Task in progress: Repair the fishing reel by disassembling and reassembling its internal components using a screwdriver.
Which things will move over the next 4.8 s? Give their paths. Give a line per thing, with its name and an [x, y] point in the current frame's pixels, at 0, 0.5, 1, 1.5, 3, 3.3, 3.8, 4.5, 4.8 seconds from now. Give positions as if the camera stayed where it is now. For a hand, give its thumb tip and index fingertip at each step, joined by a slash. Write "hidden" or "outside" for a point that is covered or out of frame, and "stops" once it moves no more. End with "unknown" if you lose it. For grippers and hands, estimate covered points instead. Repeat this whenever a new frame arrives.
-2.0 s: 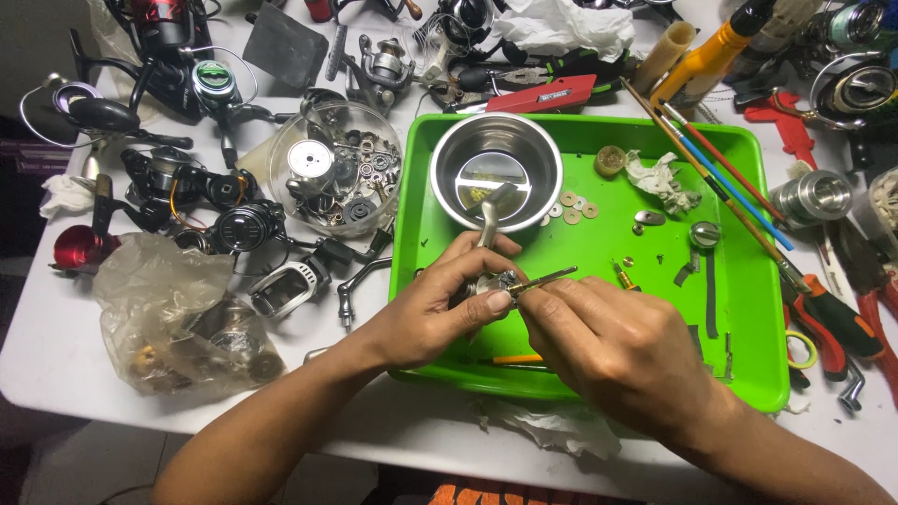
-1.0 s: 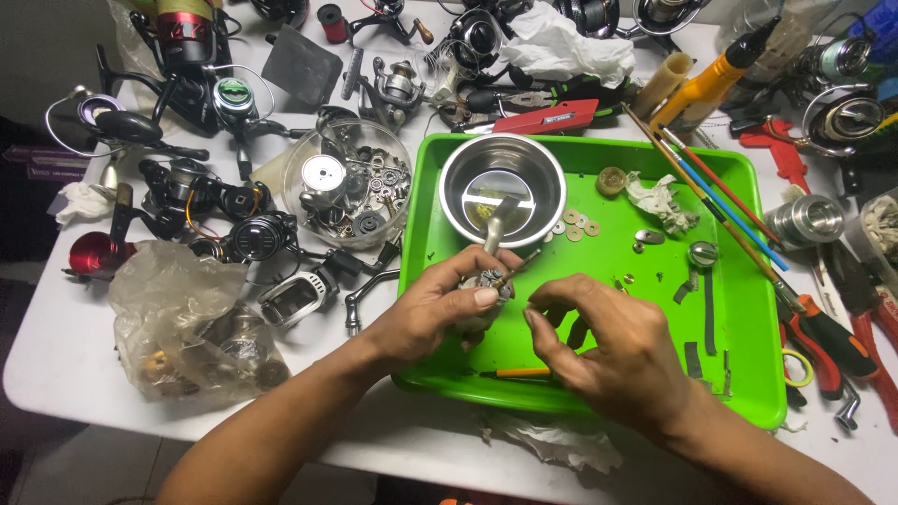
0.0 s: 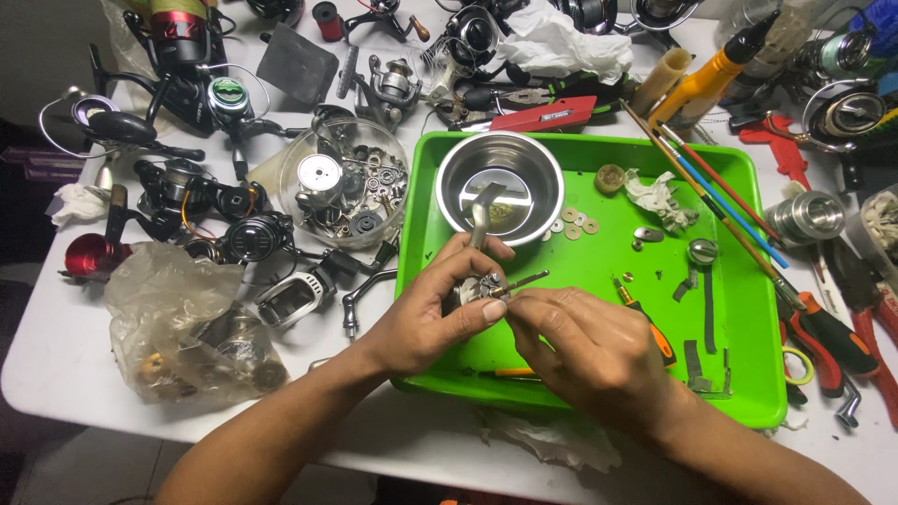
left hand: [497, 306]/[505, 287] [498, 314]/[510, 293] [501, 313]/[507, 295] [492, 309]/[503, 306] [498, 315]/[508, 292] [496, 314]/[504, 292] [496, 315]/[505, 295] [494, 330]/[512, 294] [498, 329]/[516, 287]

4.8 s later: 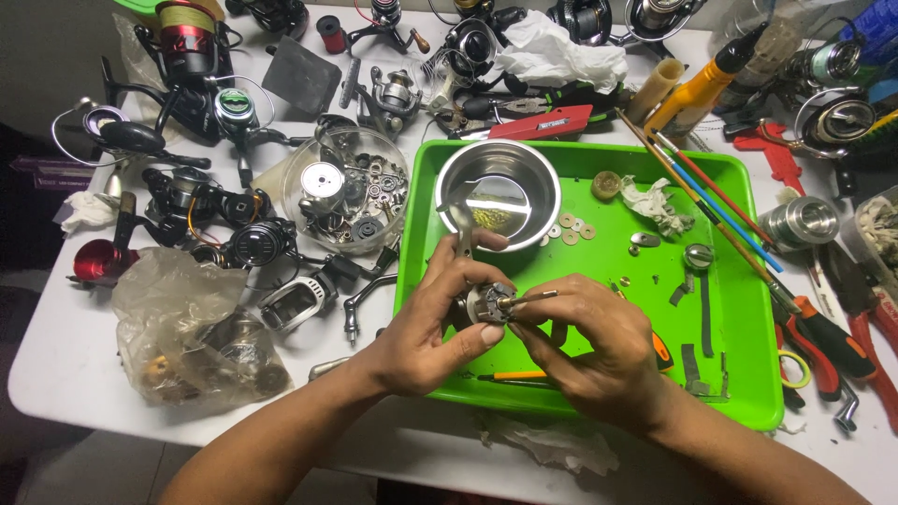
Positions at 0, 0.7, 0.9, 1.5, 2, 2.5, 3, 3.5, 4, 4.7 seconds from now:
silver fishing reel body with shaft: [483, 302] [481, 296] [477, 294] [480, 295] [485, 310] [477, 300] [469, 293] [486, 332] [483, 343] [494, 354]
left hand: [494, 330]/[511, 290] [495, 323]/[502, 279] [496, 319]/[492, 273] [496, 318]/[494, 274] [509, 332]/[510, 289] [497, 322]/[502, 283] [484, 321]/[493, 282] [492, 366]/[510, 325] [484, 374]/[506, 336] [491, 385]/[521, 346]
right hand: [512, 326]/[518, 314] [512, 334]/[514, 305] [518, 335]/[511, 303] [524, 334]/[508, 306] [540, 342]/[561, 301] [553, 314]/[557, 282] [555, 304]/[553, 275] [532, 349]/[524, 312] [523, 362]/[510, 327] [528, 360]/[523, 352]

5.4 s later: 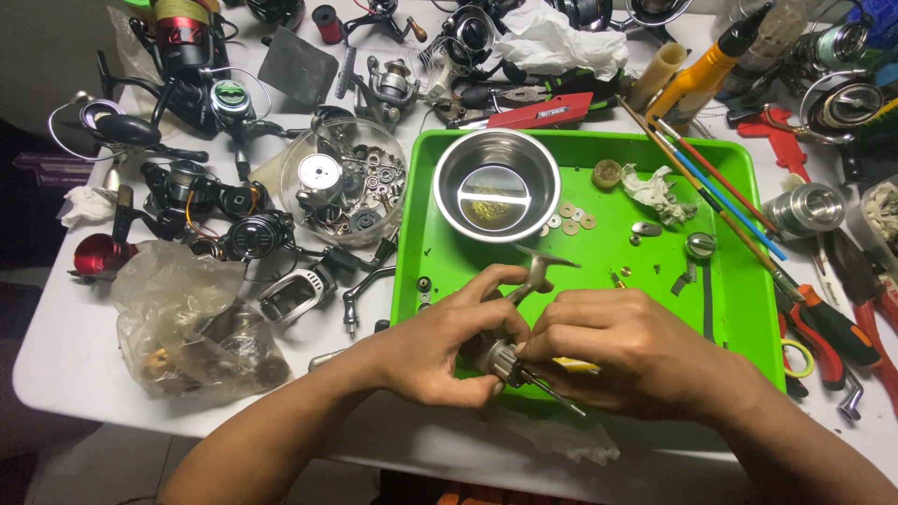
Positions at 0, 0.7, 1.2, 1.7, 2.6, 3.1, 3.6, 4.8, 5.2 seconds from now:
silver fishing reel body with shaft: [494, 352] [499, 341] [494, 318] [501, 315] [494, 316] [491, 320] [459, 324] [494, 318] [498, 321]
left hand: [492, 382]/[521, 349] [507, 362]/[524, 330] [500, 330]/[514, 307] [499, 329]/[515, 299] [502, 338]/[511, 296] [497, 344]/[509, 305] [458, 351]/[469, 305] [492, 350]/[504, 296] [505, 359]/[510, 283]
right hand: [534, 369]/[530, 361] [533, 350]/[534, 338] [552, 347]/[545, 321] [528, 319]/[534, 310] [535, 330]/[533, 313] [559, 283]/[553, 281] [497, 333]/[471, 328] [542, 302]/[504, 281] [541, 294]/[518, 312]

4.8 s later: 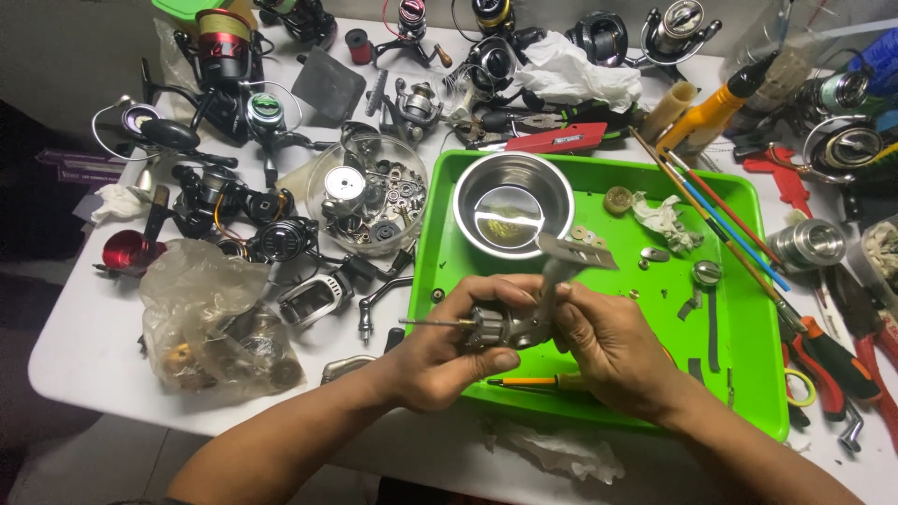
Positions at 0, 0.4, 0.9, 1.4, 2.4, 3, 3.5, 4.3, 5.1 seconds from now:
silver fishing reel body with shaft: [511, 327] [514, 330] [510, 332] [518, 336] [528, 354] [529, 355] [533, 360] [527, 359] [534, 362]
left hand: [511, 355]/[523, 305] [522, 365]/[530, 292] [535, 366]/[527, 308] [547, 373]/[543, 318] [538, 364]/[551, 329] [540, 365]/[557, 325] [541, 372]/[554, 327] [532, 381]/[553, 328] [540, 381]/[554, 335]
right hand: [557, 314]/[520, 293] [554, 308]/[530, 325] [554, 327]/[553, 306] [577, 337]/[581, 331] [551, 368]/[547, 354] [549, 370]/[551, 358] [547, 363]/[566, 369] [553, 371]/[547, 362] [551, 368]/[565, 368]

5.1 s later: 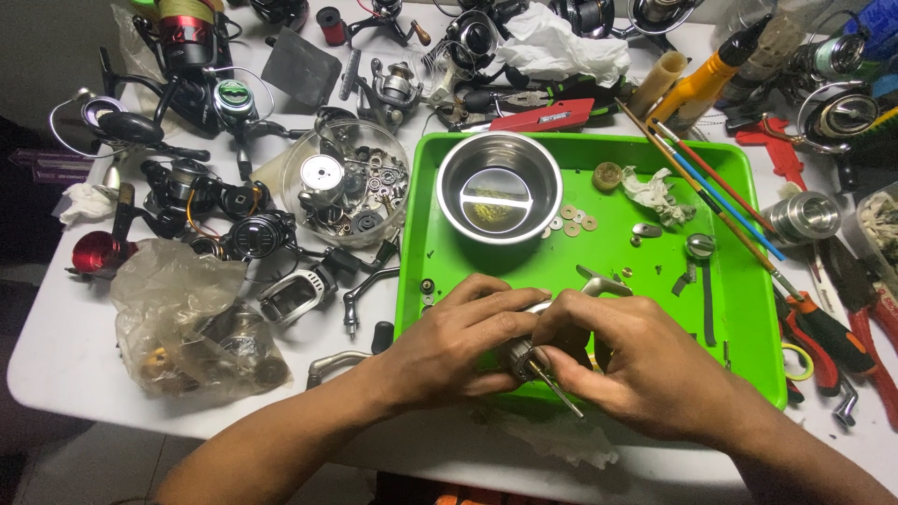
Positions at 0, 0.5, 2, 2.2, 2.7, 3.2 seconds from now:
right hand: [538, 357]/[552, 356] [536, 351]/[560, 358] [545, 361]/[543, 349] [545, 359]/[547, 348] [546, 358]/[542, 341] [546, 362]/[540, 332]

